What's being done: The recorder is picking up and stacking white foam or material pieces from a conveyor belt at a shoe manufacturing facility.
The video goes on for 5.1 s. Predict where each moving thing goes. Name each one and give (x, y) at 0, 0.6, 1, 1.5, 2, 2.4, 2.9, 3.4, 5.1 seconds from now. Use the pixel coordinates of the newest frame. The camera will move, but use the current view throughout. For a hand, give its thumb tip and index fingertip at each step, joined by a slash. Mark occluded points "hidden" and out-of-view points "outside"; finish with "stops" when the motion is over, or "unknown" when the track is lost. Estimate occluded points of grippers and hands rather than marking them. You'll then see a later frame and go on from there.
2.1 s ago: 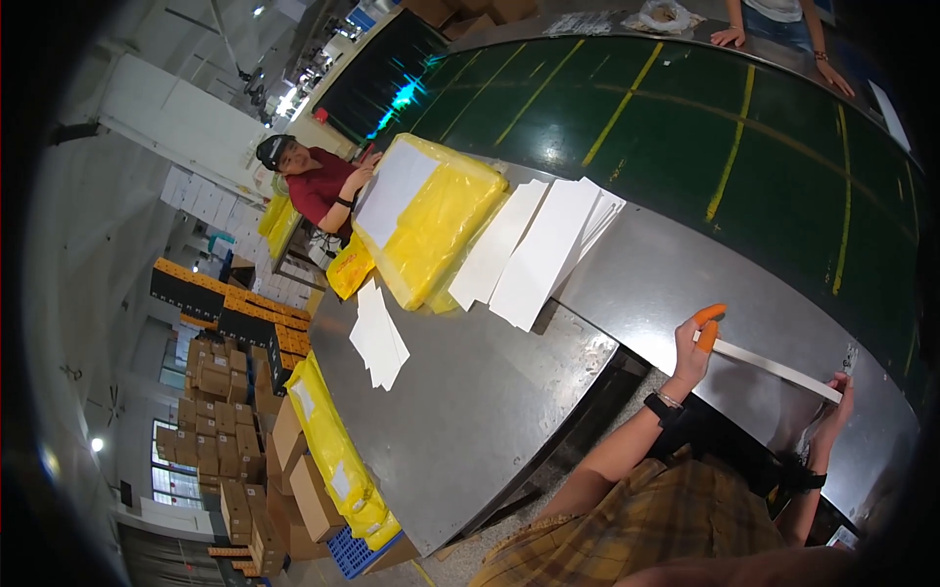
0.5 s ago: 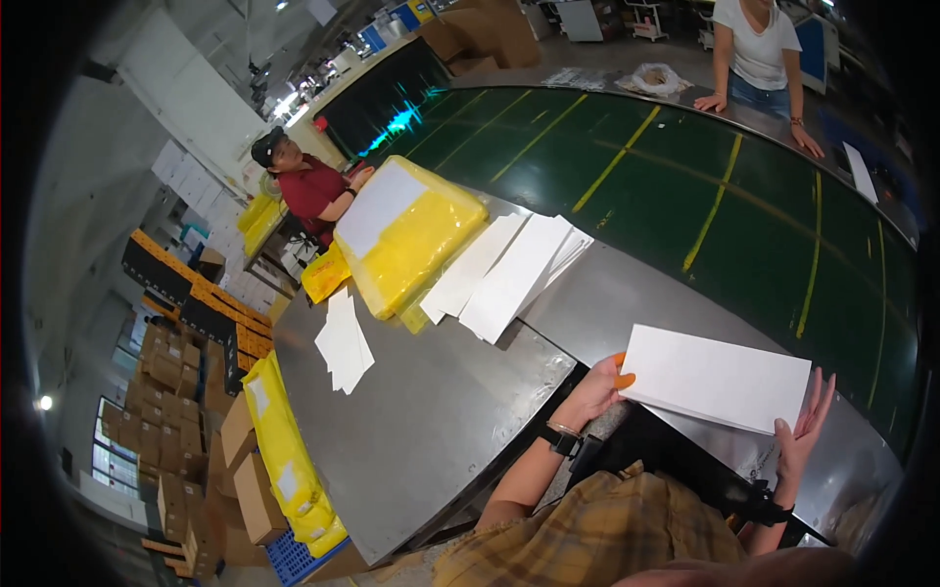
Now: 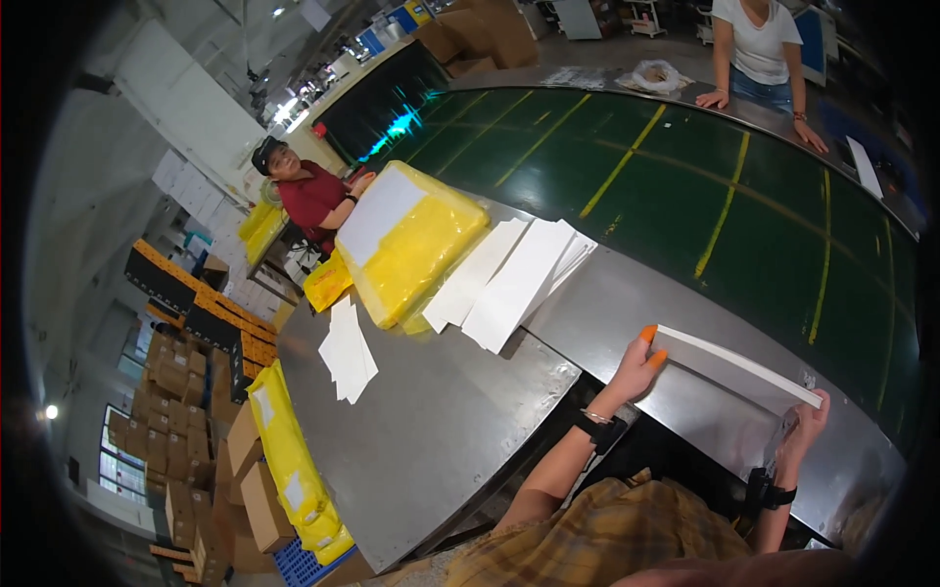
stack of long white sheets: (739, 362) (732, 365) (744, 378) (741, 371) (730, 370) (728, 373) (727, 381) (726, 383) (716, 380)
left hand: (664, 355)/(665, 332) (669, 335)/(657, 311) (682, 339)/(682, 320) (667, 328)/(667, 315) (659, 337)/(664, 321) (657, 334)/(659, 322) (656, 343)/(666, 333) (658, 344)/(669, 333) (453, 368)/(467, 358)
right hand: (799, 402)/(807, 393) (804, 387)/(798, 382) (817, 399)/(809, 388) (816, 389)/(802, 384) (807, 386)/(793, 390) (803, 387)/(791, 393) stops

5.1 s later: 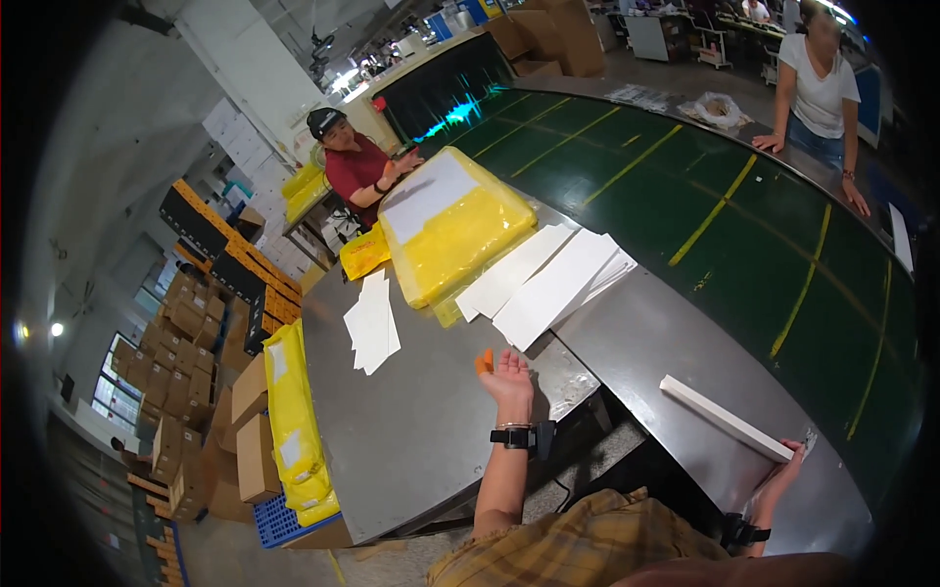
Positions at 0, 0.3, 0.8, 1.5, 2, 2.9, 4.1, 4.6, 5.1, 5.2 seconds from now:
stack of long white sheets: (726, 420) (725, 421) (726, 418) (745, 407) (753, 400) (740, 384) (746, 370) (753, 369) (756, 394) (754, 395)
left hand: (478, 358)/(493, 351) (572, 349)/(576, 330) (666, 416)/(664, 357) (692, 401)/(688, 379) (697, 394)/(688, 384) (679, 395)/(671, 386) (684, 402)/(681, 387) (691, 404)/(690, 390) (701, 429)/(711, 406) (695, 436)/(709, 408)
right hand: (803, 448)/(789, 445) (802, 449)/(788, 447) (804, 448)/(790, 445) (810, 448)/(797, 442) (807, 449)/(796, 438) (723, 457)/(767, 433) (687, 438)/(758, 429) (687, 443)/(758, 437) (693, 449)/(758, 423) (690, 451)/(748, 416)

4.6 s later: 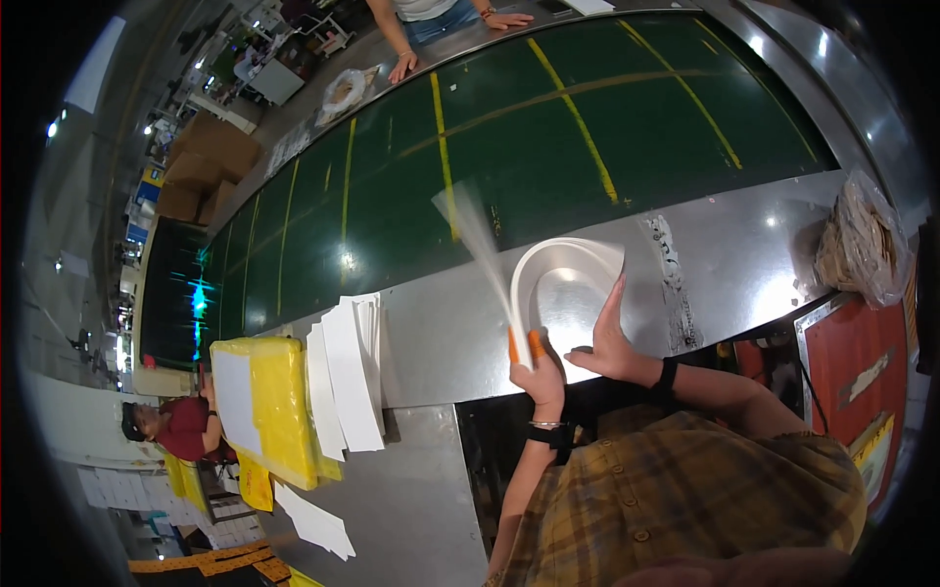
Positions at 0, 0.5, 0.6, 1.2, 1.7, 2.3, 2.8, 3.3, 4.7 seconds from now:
stack of long white sheets: (546, 252) (573, 264) (573, 264) (561, 256) (599, 286) (572, 304) (569, 309) (570, 304) (568, 288)
left hand: (532, 336)/(520, 327) (565, 338)/(548, 318) (568, 344)/(550, 319) (562, 318)/(545, 304) (561, 348)/(553, 328) (504, 344)/(489, 340) (503, 338)/(485, 330) (504, 336)/(486, 327) (417, 386)/(424, 363)
right hand: (568, 358)/(616, 285) (577, 357)/(601, 279) (576, 361)/(587, 284) (601, 292)/(609, 250) (666, 193)/(662, 186) (660, 221)/(645, 228) (645, 236)/(640, 246) (646, 234)/(639, 244) (641, 225)/(637, 239)

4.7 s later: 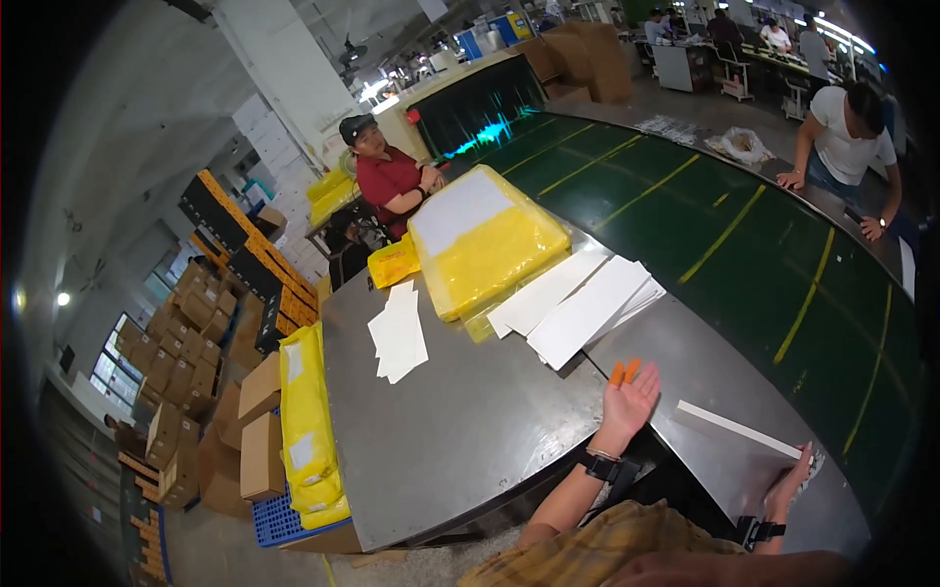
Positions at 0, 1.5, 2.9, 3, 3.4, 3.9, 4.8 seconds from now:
left hand: (620, 364)/(640, 359) (602, 366)/(610, 362) (675, 382)/(682, 382) (680, 381)/(686, 378) (671, 386)/(677, 378) (677, 392)/(684, 382) (687, 390)/(693, 382)
right hand: (809, 447)/(798, 452) (809, 445)/(796, 449) (797, 452)/(786, 455) (801, 454)/(789, 459) (783, 458)/(773, 463) (796, 464)/(783, 463) (805, 459)/(793, 456)

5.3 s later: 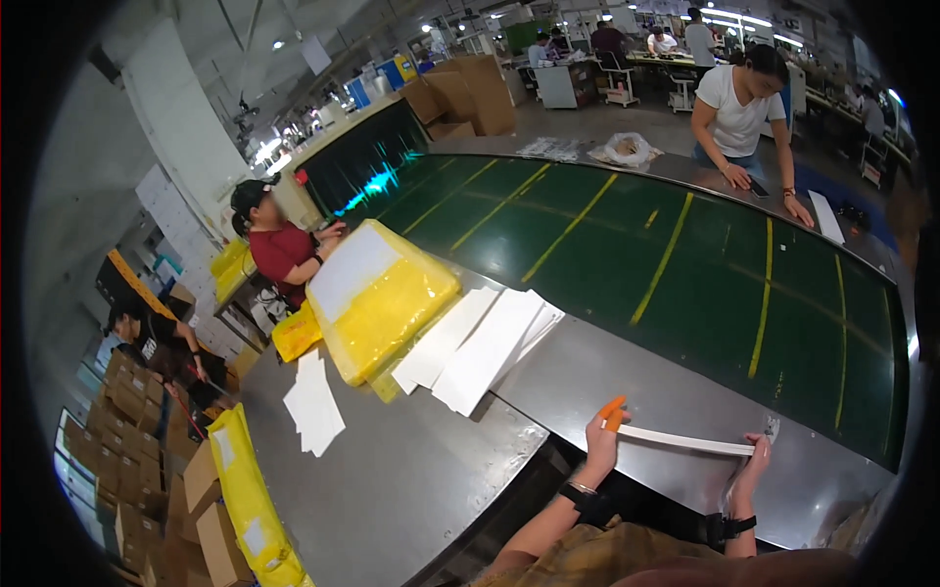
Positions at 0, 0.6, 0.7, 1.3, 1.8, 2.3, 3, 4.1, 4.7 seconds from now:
stack of long white sheets: (686, 442) (684, 440) (683, 434) (617, 296) (552, 316) (541, 326) (553, 323) (590, 299) (590, 299)
left hand: (617, 410)/(622, 399) (631, 439)/(628, 406) (633, 445)/(632, 425) (467, 362)/(463, 349) (436, 360)/(438, 355) (426, 370)/(431, 366) (446, 375)/(420, 377) (504, 350)/(474, 324) (491, 357)/(476, 303)
right hand: (765, 434)/(749, 439) (770, 428)/(756, 431) (771, 430)/(757, 429) (696, 488)/(723, 456) (695, 481)/(721, 453) (694, 482)/(718, 456) (698, 482)/(723, 455) (694, 482)/(718, 456) (686, 482)/(710, 459)

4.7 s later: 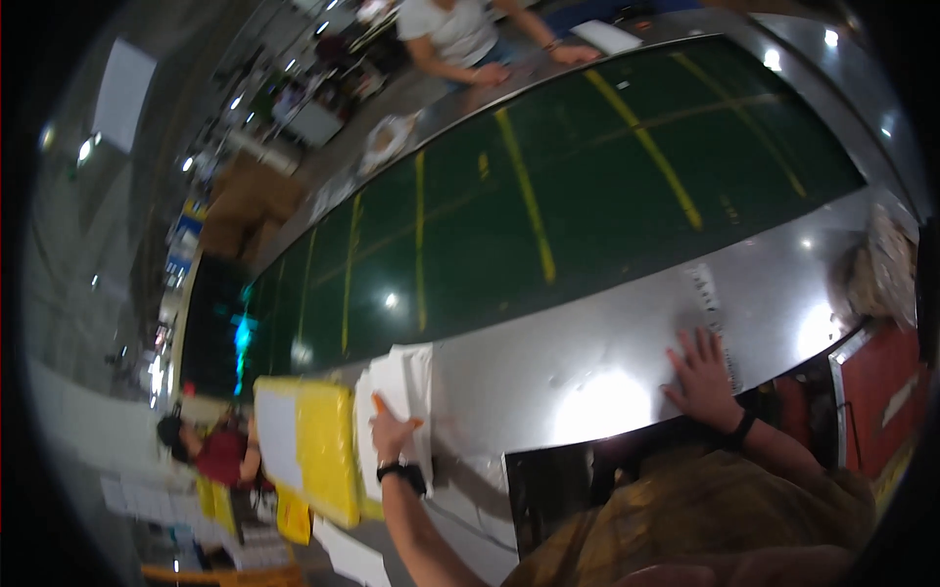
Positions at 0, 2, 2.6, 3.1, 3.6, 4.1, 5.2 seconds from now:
left hand: (419, 424)/(368, 394) (574, 393)/(548, 376) (578, 395)/(552, 379) unknown
right hand: (667, 389)/(673, 352) (658, 388)/(665, 354) (656, 390)/(664, 353) (656, 389)/(664, 355) (652, 388)/(661, 354) stops

